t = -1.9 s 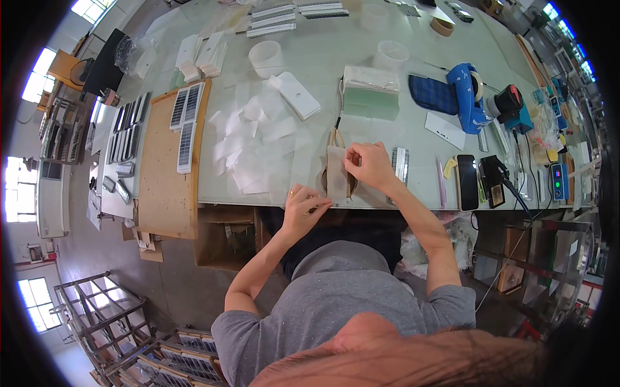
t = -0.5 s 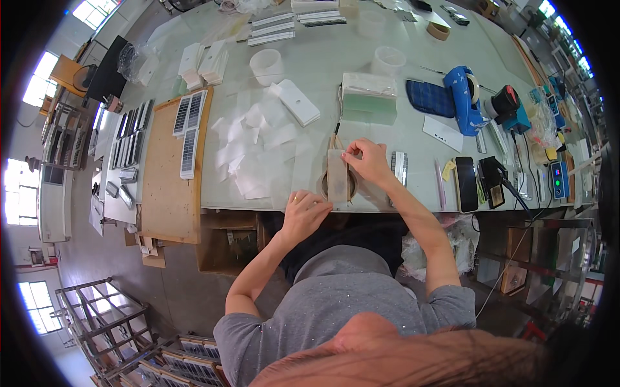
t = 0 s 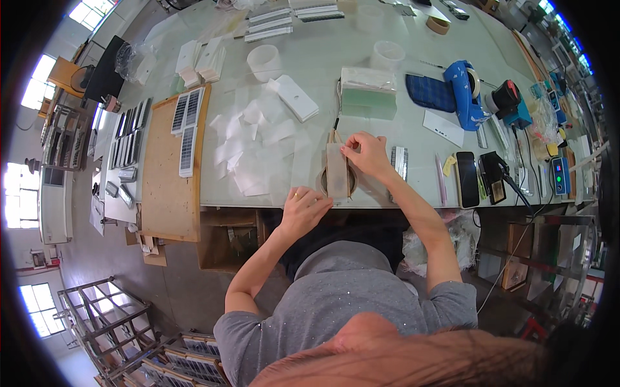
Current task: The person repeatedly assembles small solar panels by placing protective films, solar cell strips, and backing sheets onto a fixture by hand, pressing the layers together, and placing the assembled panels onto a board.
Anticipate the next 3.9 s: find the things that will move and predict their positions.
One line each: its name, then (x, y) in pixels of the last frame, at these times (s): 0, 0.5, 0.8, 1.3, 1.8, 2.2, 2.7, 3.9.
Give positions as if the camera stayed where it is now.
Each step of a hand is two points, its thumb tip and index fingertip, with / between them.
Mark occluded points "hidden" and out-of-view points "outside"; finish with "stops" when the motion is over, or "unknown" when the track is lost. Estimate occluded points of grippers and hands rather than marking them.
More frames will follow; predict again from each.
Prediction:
solar cell strip: (397, 162) (397, 162) (397, 175) (387, 168) (337, 174) stops
left hand: (328, 205)/(330, 201) (332, 210)/(334, 204) (337, 217)/(338, 207) (338, 220)/(343, 207) (337, 220)/(342, 206) stops
right hand: (343, 150)/(349, 149) (357, 154)/(361, 139) (399, 171)/(406, 146) (387, 161)/(391, 142) (341, 162)/(344, 147) stops

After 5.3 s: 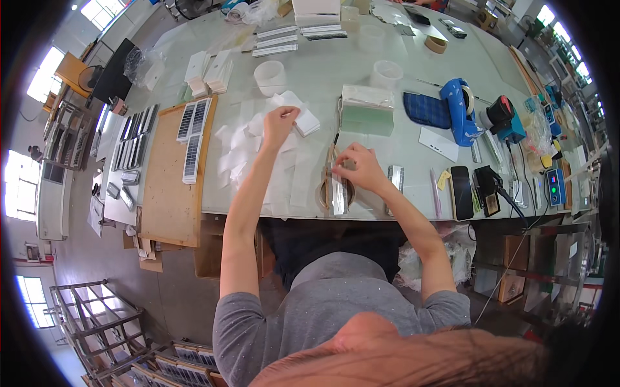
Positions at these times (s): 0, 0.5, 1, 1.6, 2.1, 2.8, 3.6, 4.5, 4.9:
white solar panel backing sheet: (298, 111) (339, 185) (337, 187) (336, 184) (345, 187) (316, 185) (191, 155) stops
clear glass plate: hidden hidden hidden hidden hidden hidden (358, 115) (335, 184) (332, 180)
translucent protective film: hidden hidden hidden hidden hidden hidden hidden (277, 182) (330, 206)
left hand: (301, 120)/(301, 116) (327, 221)/(329, 217) (327, 222)/(329, 219) (328, 218)/(333, 208) (327, 188)/(335, 185) (298, 183)/(303, 185) (185, 153)/(183, 153) (270, 160)/(265, 153) (322, 186)/(324, 180)
right hand: (337, 169)/(341, 164) (342, 176)/(348, 176) (340, 180)/(350, 177) (342, 197)/(352, 178) (351, 173)/(357, 166) (346, 170)/(345, 168) (356, 128)/(363, 122) (342, 174)/(346, 154) (335, 189)/(333, 173)

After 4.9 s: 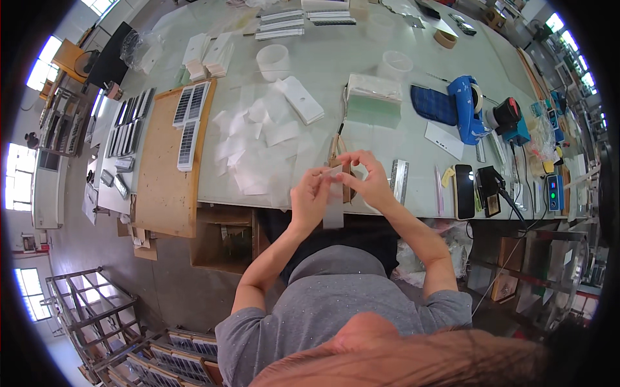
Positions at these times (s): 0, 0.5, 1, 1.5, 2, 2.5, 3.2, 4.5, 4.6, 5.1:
translucent protective film: (333, 198) (332, 181) (333, 190) (324, 227) (343, 186) (340, 179) (343, 178) hidden hidden hidden
solar cell strip: hidden hidden hidden (399, 176) (399, 176) (399, 176) (399, 176) (344, 176) stops
left hand: (326, 178)/(328, 171) (328, 186)/(334, 174) (334, 196)/(335, 170) (292, 171)/(300, 168) (317, 211)/(327, 205) (332, 208)/(332, 205) (333, 212)/(335, 209) (334, 222)/(343, 211) stops
right hand: (339, 181)/(338, 164) (342, 183)/(340, 177) (333, 191)/(342, 187) (344, 226)/(344, 224) (351, 167)/(354, 165) (350, 159)/(354, 158) (351, 161)/(357, 149) (346, 164)/(350, 150) stops

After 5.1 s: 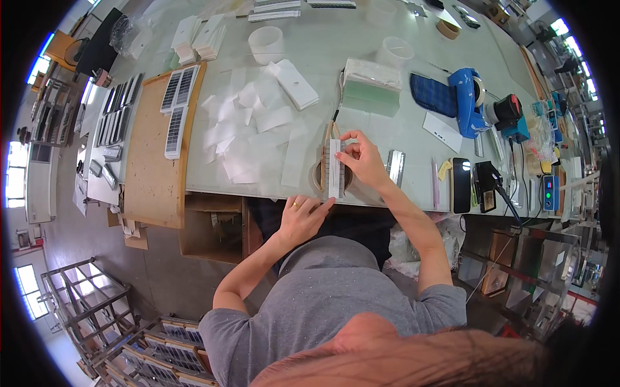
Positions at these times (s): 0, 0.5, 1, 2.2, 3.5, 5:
white solar panel backing sheet: hidden hidden hidden (295, 84) (304, 80) (332, 169)
left hand: (324, 213)/(334, 200) (322, 213)/(334, 199) (323, 213)/(333, 199) (319, 213)/(333, 199) (299, 106)/(302, 99) (322, 201)/(326, 193)
right hand: (338, 154)/(343, 140) (338, 155)/(343, 141) (336, 156)/(343, 140) (334, 154)/(342, 142) (339, 140)/(344, 135) (337, 175)/(351, 153)

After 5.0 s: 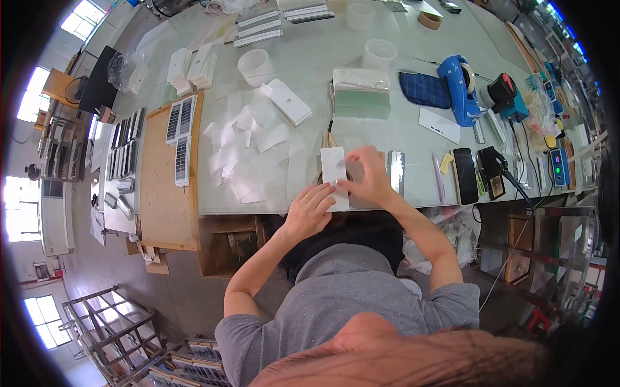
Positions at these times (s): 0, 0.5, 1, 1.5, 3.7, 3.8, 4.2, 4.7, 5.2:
white solar panel backing sheet: (334, 178) (337, 177) (324, 184) (166, 175) (171, 166) stops
clear glass plate: hidden hidden hidden hidden (361, 90) (360, 90) (364, 89) (336, 169) (332, 163)
translucent protective film: hidden hidden hidden hidden hidden hidden hidden (266, 187) (319, 197)
left hand: (329, 210)/(331, 202) (321, 178)/(326, 165) (312, 184)/(315, 176) (160, 174)/(159, 167) (120, 330)/(108, 326) (170, 202)/(166, 198) (271, 173)/(259, 164) (271, 174)/(265, 158) (321, 199)/(308, 187)
right hand: (339, 184)/(350, 161) (345, 167)/(349, 160) (338, 163)/(337, 157) (369, 170)/(367, 162) (366, 100)/(360, 95) (368, 95)/(364, 91) (376, 97)/(377, 82) (342, 169)/(339, 143) (322, 187)/(321, 184)

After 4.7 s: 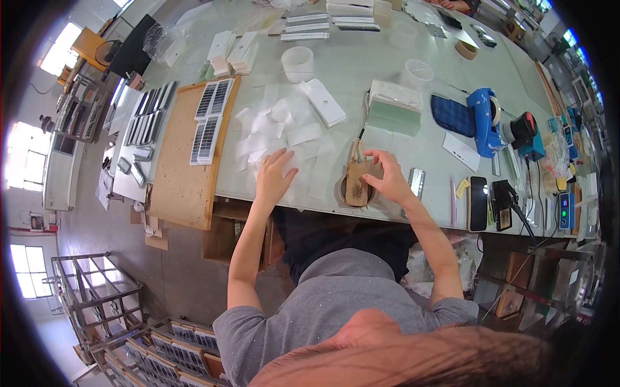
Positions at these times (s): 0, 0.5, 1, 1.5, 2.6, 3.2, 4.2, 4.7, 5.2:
translucent protective film: (288, 181) (340, 199) (356, 192) (356, 185) (357, 182) hidden hidden hidden hidden
solar cell strip: (415, 184) (415, 184) (415, 184) (415, 184) (412, 195) (361, 181) stops
left hand: (295, 170)/(292, 153) (342, 201)/(332, 187) (345, 224)/(350, 221) (344, 214)/(343, 210) (354, 236)/(340, 234) (347, 228)/(355, 217) stops
right hand: (365, 177)/(367, 152) (345, 189)/(344, 187) (359, 176)/(366, 173) (359, 169)/(367, 166) (412, 197)/(424, 172) (366, 168)/(370, 153) (360, 171)/(366, 158) stops

